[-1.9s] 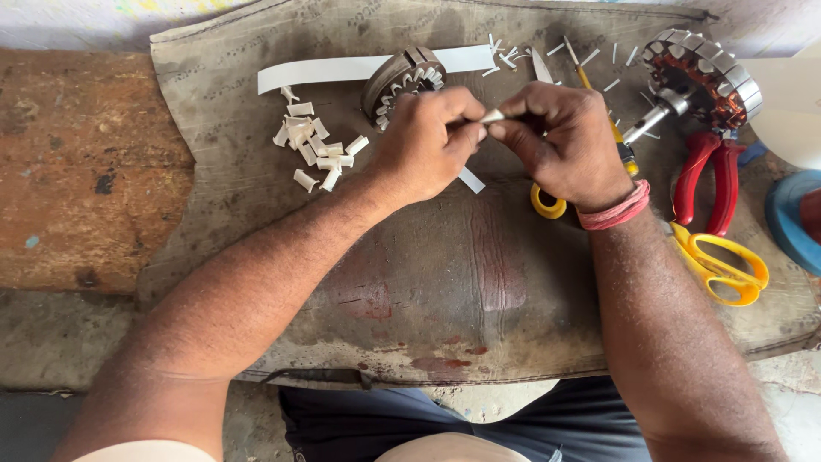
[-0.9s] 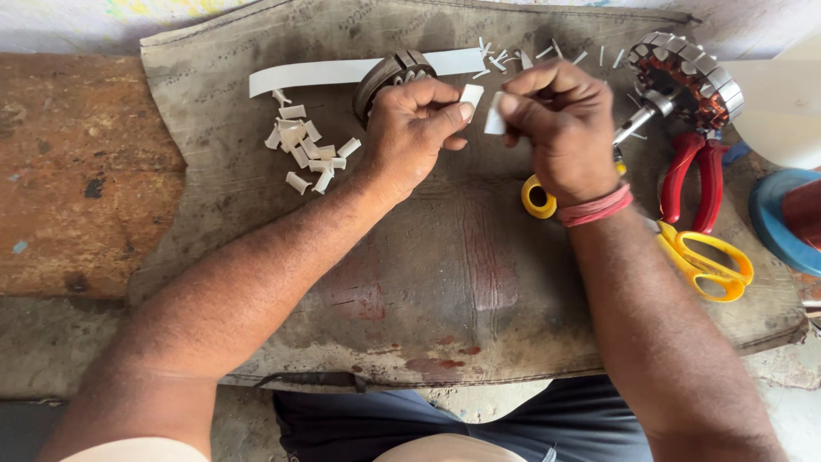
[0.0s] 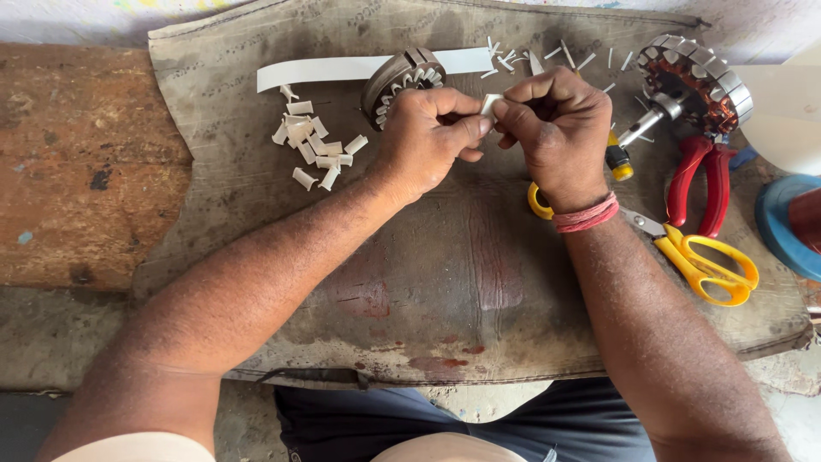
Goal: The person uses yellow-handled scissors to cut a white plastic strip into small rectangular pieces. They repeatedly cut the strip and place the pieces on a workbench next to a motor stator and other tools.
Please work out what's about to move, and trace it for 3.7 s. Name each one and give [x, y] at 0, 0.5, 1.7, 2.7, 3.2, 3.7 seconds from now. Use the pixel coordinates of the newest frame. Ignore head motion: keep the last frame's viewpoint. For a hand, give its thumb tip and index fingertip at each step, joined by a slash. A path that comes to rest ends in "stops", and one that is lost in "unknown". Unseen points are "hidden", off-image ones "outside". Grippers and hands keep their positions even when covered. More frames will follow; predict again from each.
folded white plastic piece: [490, 105] [480, 111] [485, 120] [491, 132] [480, 121] [470, 111]
small flat white plastic piece: [496, 118] [493, 135] [496, 144] [488, 142] [477, 134] [467, 127]
left hand: [485, 119]/[488, 114] [476, 124]/[475, 121] [483, 130]/[481, 121] [482, 136]/[478, 133] [461, 91]/[457, 81] [458, 80]/[456, 74]
right hand: [500, 102]/[512, 107] [471, 154]/[487, 80] [474, 150]/[487, 94] [503, 134]/[507, 126] [466, 123]/[464, 111] [470, 137]/[478, 112]

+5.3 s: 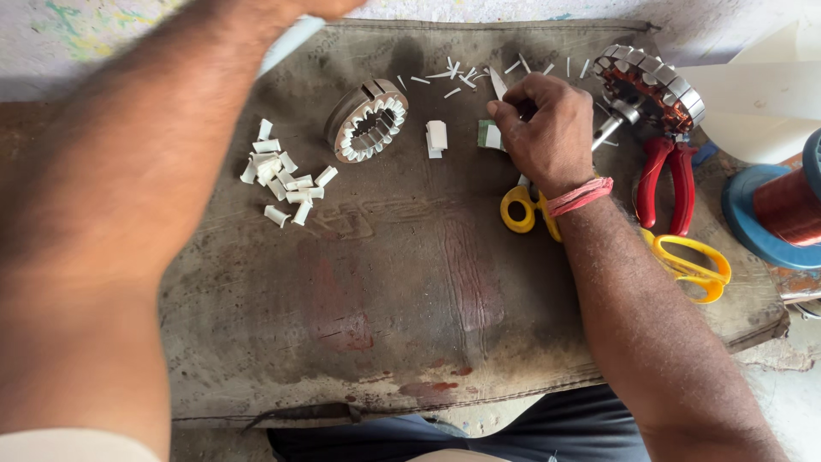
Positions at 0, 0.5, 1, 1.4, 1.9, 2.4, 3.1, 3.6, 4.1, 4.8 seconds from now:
large yellow-handled scissors: [523, 186] [523, 186] [523, 186] [523, 186] [523, 186] [523, 186] [479, 165] [498, 171] [472, 197] [441, 179]
long white plastic strip: hidden hidden [429, 34] [422, 47] [425, 43] [426, 43] [434, 60] [452, 41] [446, 34] [505, 24]
small flat white plastic piece: [493, 136] [493, 136] [483, 135] [475, 135] [466, 134] [450, 130] [405, 137] stops
right hand: [497, 105]/[508, 106] [501, 166]/[522, 151] [482, 152]/[482, 145] [488, 144]/[487, 145] [463, 144]/[487, 140] [465, 130]/[469, 126] [497, 174]/[514, 160] [514, 194]/[529, 162] [532, 249]/[505, 174] [500, 239]/[487, 170]

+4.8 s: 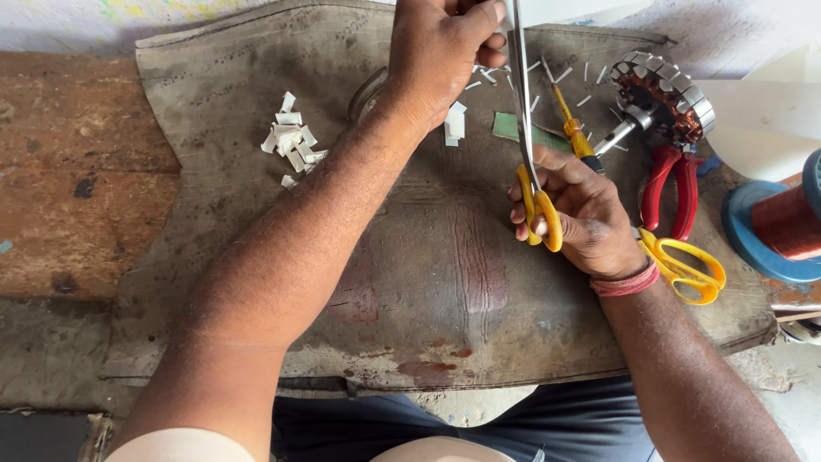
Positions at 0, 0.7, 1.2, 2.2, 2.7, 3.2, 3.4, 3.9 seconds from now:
large yellow-handled scissors: [526, 144] [526, 144] [527, 146] [533, 146] [571, 137] [531, 157] [537, 150] [532, 150]
long white plastic strip: [571, 9] [567, 16] [571, 19] [611, 21] [517, 133] [539, 63] [552, 22] [572, 23]
small flat white plastic piece: hidden hidden hidden [504, 29] [475, 142] stops
left hand: [499, 4]/[495, 20] [498, 8]/[498, 22] [498, 8]/[497, 21] [502, 0]/[514, 0] [468, 99]/[472, 91] outside [485, 11]/[484, 19] [502, 17]/[503, 25]
right hand: [538, 221]/[529, 153] [540, 223]/[527, 156] [540, 224]/[528, 155] [553, 219]/[537, 155] [570, 205]/[571, 141] [576, 224]/[530, 162] [570, 227]/[537, 155] [546, 227]/[533, 158]

